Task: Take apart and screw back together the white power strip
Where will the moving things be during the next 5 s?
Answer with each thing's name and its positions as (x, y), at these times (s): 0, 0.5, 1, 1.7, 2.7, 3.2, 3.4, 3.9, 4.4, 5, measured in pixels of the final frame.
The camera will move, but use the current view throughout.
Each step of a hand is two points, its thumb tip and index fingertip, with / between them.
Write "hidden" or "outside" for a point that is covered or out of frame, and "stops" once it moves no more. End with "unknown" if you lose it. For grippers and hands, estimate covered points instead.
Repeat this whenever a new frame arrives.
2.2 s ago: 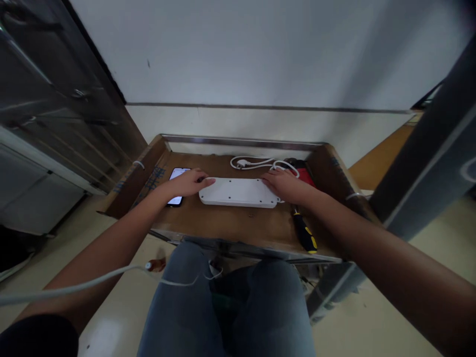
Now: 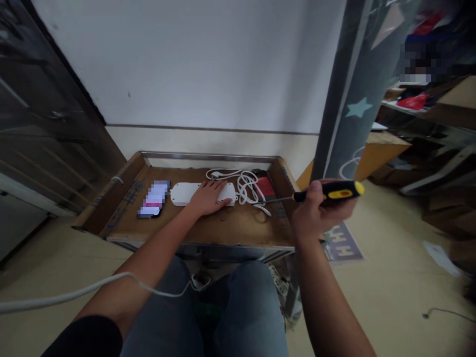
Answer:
black and yellow screwdriver: (316, 194) (257, 159) (275, 150) (244, 140) stops
left hand: (232, 199)/(228, 182) (229, 184)/(225, 186) (232, 190)/(234, 185) (233, 191)/(234, 186) (237, 172)/(237, 175) (238, 174)/(233, 175) (238, 172)/(238, 176) (241, 173)/(234, 177) (241, 171)/(236, 174) (241, 175)/(237, 172)
right hand: (314, 184)/(320, 186) (261, 137)/(259, 148) (267, 139)/(270, 141) (233, 136)/(239, 134) (243, 139)/(239, 134) (234, 143)/(239, 139) (236, 143)/(238, 137) (230, 147)/(237, 142) (234, 142)/(238, 136) (232, 141)/(237, 141)

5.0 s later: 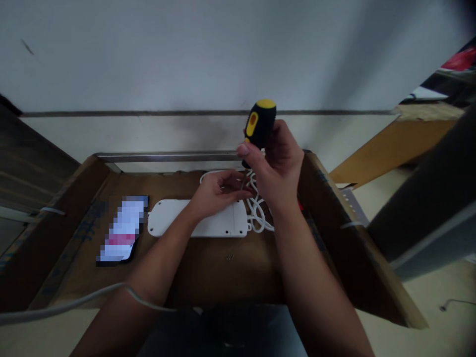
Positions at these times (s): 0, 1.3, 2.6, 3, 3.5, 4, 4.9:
black and yellow screwdriver: (256, 137) (255, 140) (262, 138) (262, 140) (268, 148) (262, 144) (252, 137)
left hand: (254, 194)/(245, 186) (253, 193)/(243, 188) (251, 188)/(244, 189) (251, 190)/(249, 192) (251, 232)/(247, 202) (254, 230)/(244, 205) (254, 226)/(243, 204)
right hand: (242, 143)/(249, 139) (245, 147)/(255, 129) (243, 141)/(264, 125) (266, 134)/(251, 118) (242, 152)/(251, 132) unknown

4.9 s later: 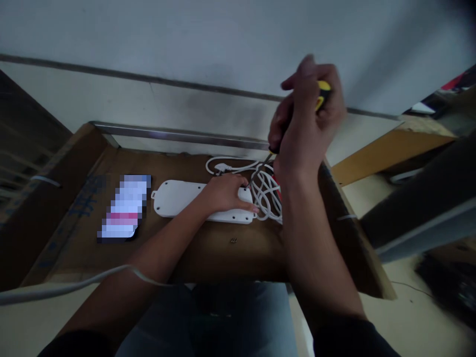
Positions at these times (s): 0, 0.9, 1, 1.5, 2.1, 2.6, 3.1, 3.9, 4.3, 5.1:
black and yellow screwdriver: (295, 117) (305, 120) (294, 117) (285, 123) (284, 122) (289, 123) (284, 124) (301, 118) (293, 128) (303, 118)
right hand: (259, 79)/(259, 90) (239, 97)/(250, 106) (250, 93)/(258, 106) (270, 85)/(273, 90) (252, 79)/(248, 100) (280, 71)/(274, 86) (292, 51)/(278, 106) (318, 41)/(295, 98) (306, 63)/(303, 115) (296, 75)/(284, 62)

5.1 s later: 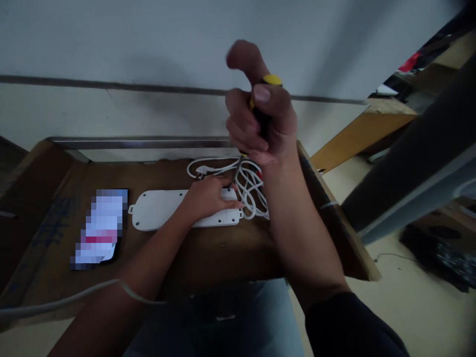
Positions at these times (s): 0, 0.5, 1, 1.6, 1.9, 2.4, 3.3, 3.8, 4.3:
black and yellow screwdriver: (259, 117) (273, 122) (252, 124) (254, 121) (271, 126) (272, 121) (257, 117) (269, 143) (278, 163)
right hand: (241, 72)/(227, 59) (266, 43)/(263, 98) (235, 77)/(253, 113) (237, 49)/(247, 99) (222, 45)/(236, 103) (254, 73)/(267, 105) (240, 79)/(249, 110) unknown

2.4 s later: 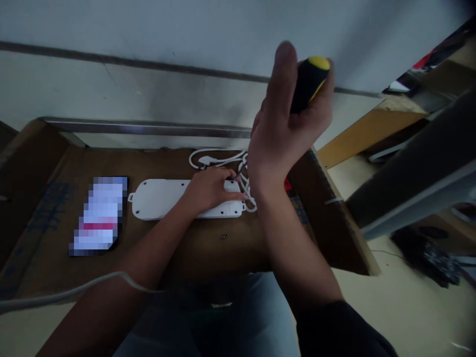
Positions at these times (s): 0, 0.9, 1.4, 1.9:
black and yellow screwdriver: (290, 105) (277, 97) (286, 129) (292, 153)
right hand: (276, 45)/(285, 86) (262, 50)/(269, 88) unknown

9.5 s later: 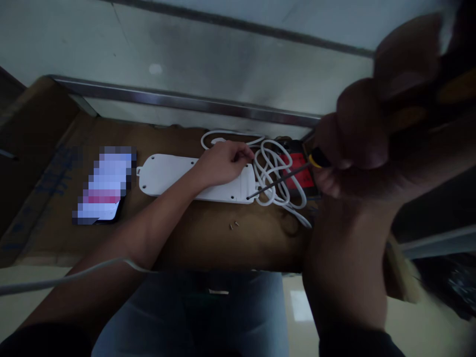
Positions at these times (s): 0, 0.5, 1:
left hand: (242, 161)/(253, 160) (246, 188)/(249, 160) (234, 206)/(243, 168)

